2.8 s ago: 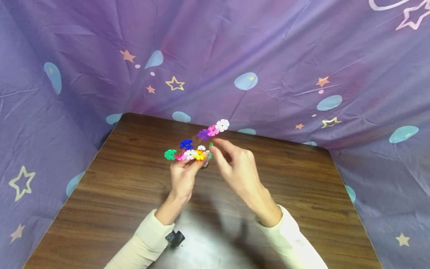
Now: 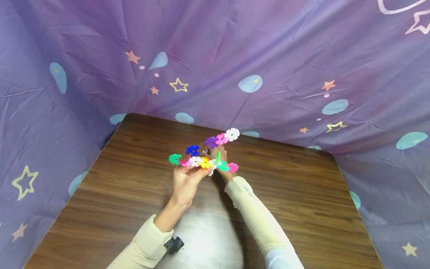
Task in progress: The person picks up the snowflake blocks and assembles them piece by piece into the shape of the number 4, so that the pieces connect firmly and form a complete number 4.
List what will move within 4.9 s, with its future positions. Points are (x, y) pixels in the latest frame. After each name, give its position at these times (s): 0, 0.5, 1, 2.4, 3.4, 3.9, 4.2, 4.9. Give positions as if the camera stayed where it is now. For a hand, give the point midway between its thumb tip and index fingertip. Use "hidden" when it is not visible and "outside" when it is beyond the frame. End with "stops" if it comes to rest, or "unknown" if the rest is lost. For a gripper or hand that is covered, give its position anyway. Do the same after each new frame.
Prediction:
multicolored snowflake block assembly: (205, 157) (204, 159) (201, 159) (205, 158) (203, 155) (206, 159) (205, 160) (214, 163)
white snowflake block: (205, 152) (206, 157) hidden (225, 152) (218, 149) (222, 154) (222, 152) (229, 154)
left hand: (216, 165) (215, 164) (213, 164) (217, 166) (215, 163) (217, 167) (216, 169) (226, 172)
right hand: (209, 144) (216, 153) (219, 162) (234, 150) (229, 146) (241, 134) (241, 140) (246, 145)

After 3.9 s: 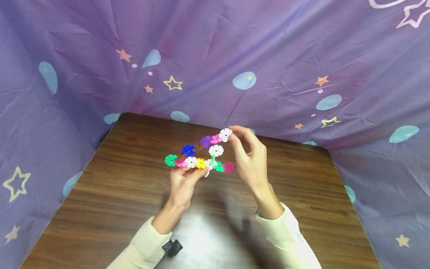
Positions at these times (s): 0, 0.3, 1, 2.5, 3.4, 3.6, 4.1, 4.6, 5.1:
multicolored snowflake block assembly: (201, 157) (200, 158) (210, 160) (208, 165) (207, 166) stops
white snowflake block: (216, 151) (214, 149) (221, 151) (220, 156) (218, 158) stops
left hand: (212, 165) (211, 167) (221, 170) (219, 174) (218, 175) stops
right hand: (235, 132) (236, 137) (241, 142) (238, 150) (235, 152) (235, 152) stops

